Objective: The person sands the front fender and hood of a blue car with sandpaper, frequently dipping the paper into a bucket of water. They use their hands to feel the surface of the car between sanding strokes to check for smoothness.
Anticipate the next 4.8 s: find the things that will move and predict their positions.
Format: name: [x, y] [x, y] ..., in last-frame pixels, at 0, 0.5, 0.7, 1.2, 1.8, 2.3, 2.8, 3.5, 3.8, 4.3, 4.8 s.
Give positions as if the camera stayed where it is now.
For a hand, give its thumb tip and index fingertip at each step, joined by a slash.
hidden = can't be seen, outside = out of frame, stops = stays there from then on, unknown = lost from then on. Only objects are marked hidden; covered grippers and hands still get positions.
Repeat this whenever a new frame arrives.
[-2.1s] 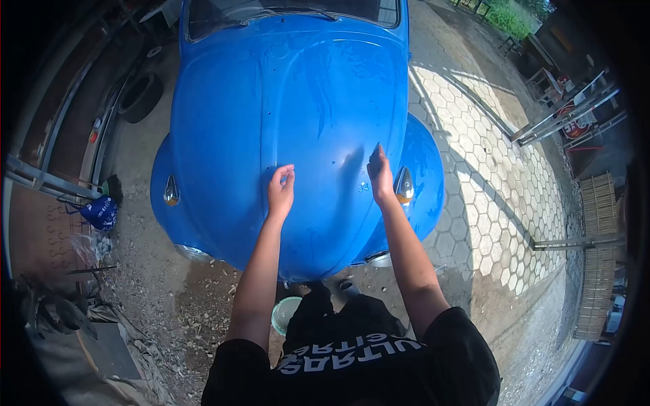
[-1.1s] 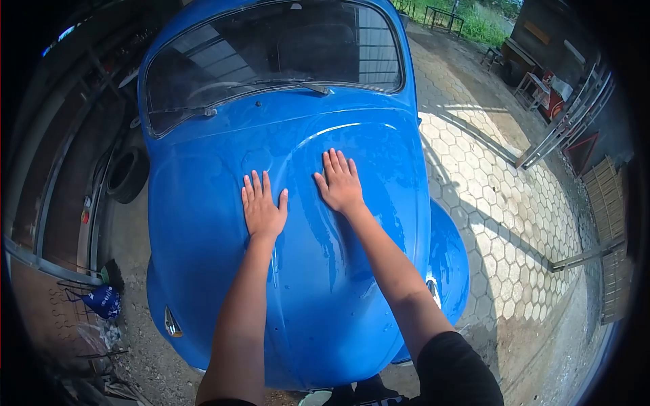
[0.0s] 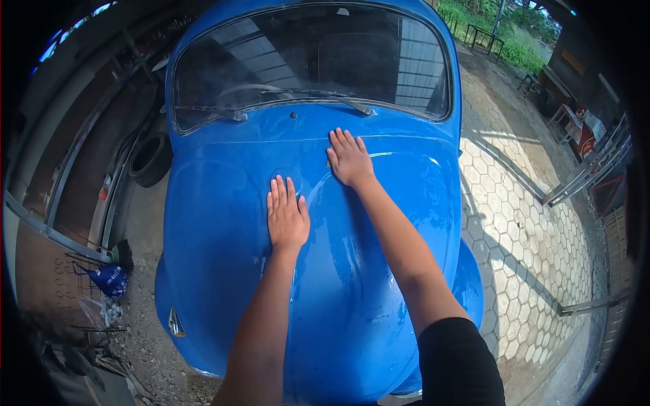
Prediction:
right hand: [324, 152]/[329, 133] [286, 151]/[283, 135] [302, 173]/[296, 154] [307, 145]/[309, 127] [289, 120]/[303, 102] [299, 187]/[300, 164] [334, 182]/[343, 160] [333, 191]/[340, 168] [427, 154]/[441, 149] [415, 194]/[424, 178] [341, 216]/[347, 191]

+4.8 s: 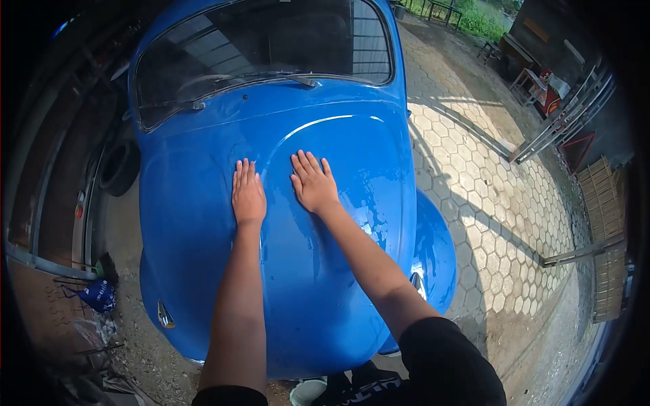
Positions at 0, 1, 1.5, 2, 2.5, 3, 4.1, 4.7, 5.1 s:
left hand: [257, 175]/[250, 161] [252, 241]/[241, 224] [252, 242]/[241, 226] [254, 243]/[242, 225] [262, 242]/[254, 225] [363, 202]/[353, 181] [359, 198]/[352, 180] [358, 197]/[349, 180] [371, 183]/[356, 161]
right hand: [295, 176]/[298, 154] [251, 179]/[260, 157] [252, 190]/[258, 167] [304, 220]/[312, 197] [334, 245]/[338, 220] [398, 227]/[408, 209] [389, 203]/[397, 185] [398, 234]/[407, 216] [404, 210]/[418, 204]

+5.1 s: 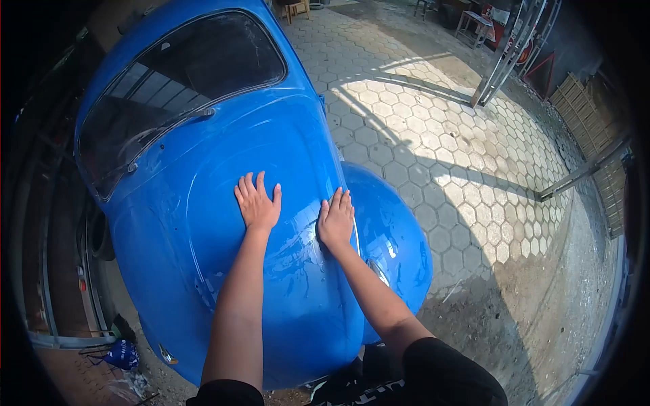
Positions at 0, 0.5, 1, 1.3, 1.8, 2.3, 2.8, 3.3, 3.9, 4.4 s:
small gray piece of sandpaper: hidden hidden hidden hidden [275, 104] [283, 102] hidden hidden [318, 206] [342, 285]
left hand: [277, 187]/[258, 171] [284, 151]/[266, 132] stops
right hand: [324, 202]/[343, 189] [302, 109]/[312, 102] [282, 104]/[289, 92] [268, 101]/[271, 88] [284, 103]/[291, 91] [284, 106]/[294, 93] [279, 103]/[297, 88] [278, 105]/[284, 92] [309, 226]/[306, 204] [343, 292]/[335, 282]

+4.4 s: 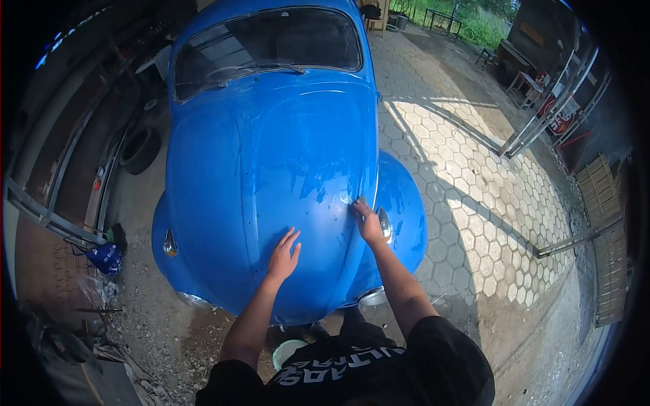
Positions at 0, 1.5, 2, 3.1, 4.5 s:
small gray piece of sandpaper: [359, 207] [395, 363] [335, 380] [306, 348] [265, 393]
left hand: [299, 244]/[298, 232] [304, 397]/[303, 389] [281, 403]/[282, 397] [293, 355]/[296, 353] [270, 391]/[267, 389]
right hand: [358, 212]/[355, 203] [393, 366]/[392, 351] [332, 381]/[330, 371] [307, 353]/[305, 351] [267, 395]/[266, 390]

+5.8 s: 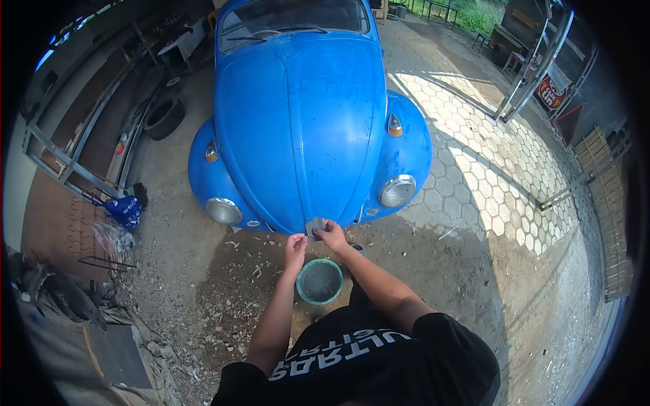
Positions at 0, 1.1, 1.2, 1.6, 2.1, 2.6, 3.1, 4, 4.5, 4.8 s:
small gray piece of sandpaper: [316, 227] [355, 102] [355, 109] [335, 101] [328, 100] [319, 89] [309, 85] [292, 74] stops
left hand: [306, 238]/[304, 236] [315, 101]/[312, 96] [308, 104]/[303, 98] [303, 116]/[297, 108] [295, 116]/[289, 110] [294, 114]/[289, 110] [294, 111]/[289, 109] [296, 110]/[288, 110] [296, 111]/[283, 112] [298, 112]/[283, 112]
right hand: [313, 228]/[315, 224] [345, 104]/[347, 95] [349, 112]/[349, 102] [329, 107]/[326, 99] [323, 104]/[320, 97] [312, 95]/[310, 88] [303, 92]/[302, 84] [288, 80]/[285, 74] [291, 76]/[288, 70] [287, 83]/[282, 79]

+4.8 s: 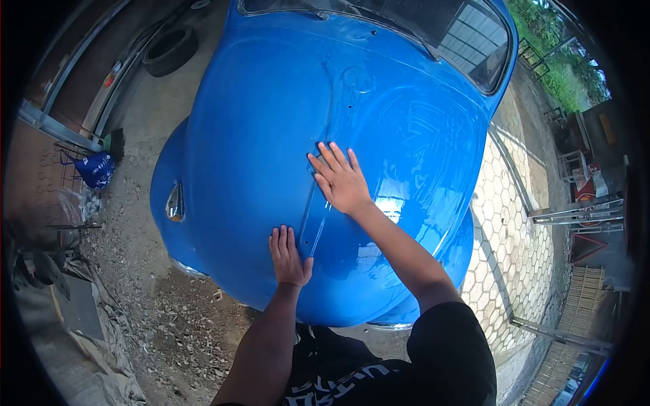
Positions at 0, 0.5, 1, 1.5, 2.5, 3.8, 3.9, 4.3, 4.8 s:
small gray piece of sandpaper: [325, 161] [342, 129] [338, 133] [344, 137] [362, 194] hidden hidden hidden hidden
right hand: [318, 175]/[312, 155] [338, 176]/[336, 153] [326, 147]/[342, 125] [349, 160]/[352, 141] [339, 204]/[350, 181] [429, 225]/[441, 207] [439, 232]/[453, 219] [447, 220]/[460, 206] [454, 185]/[470, 175]

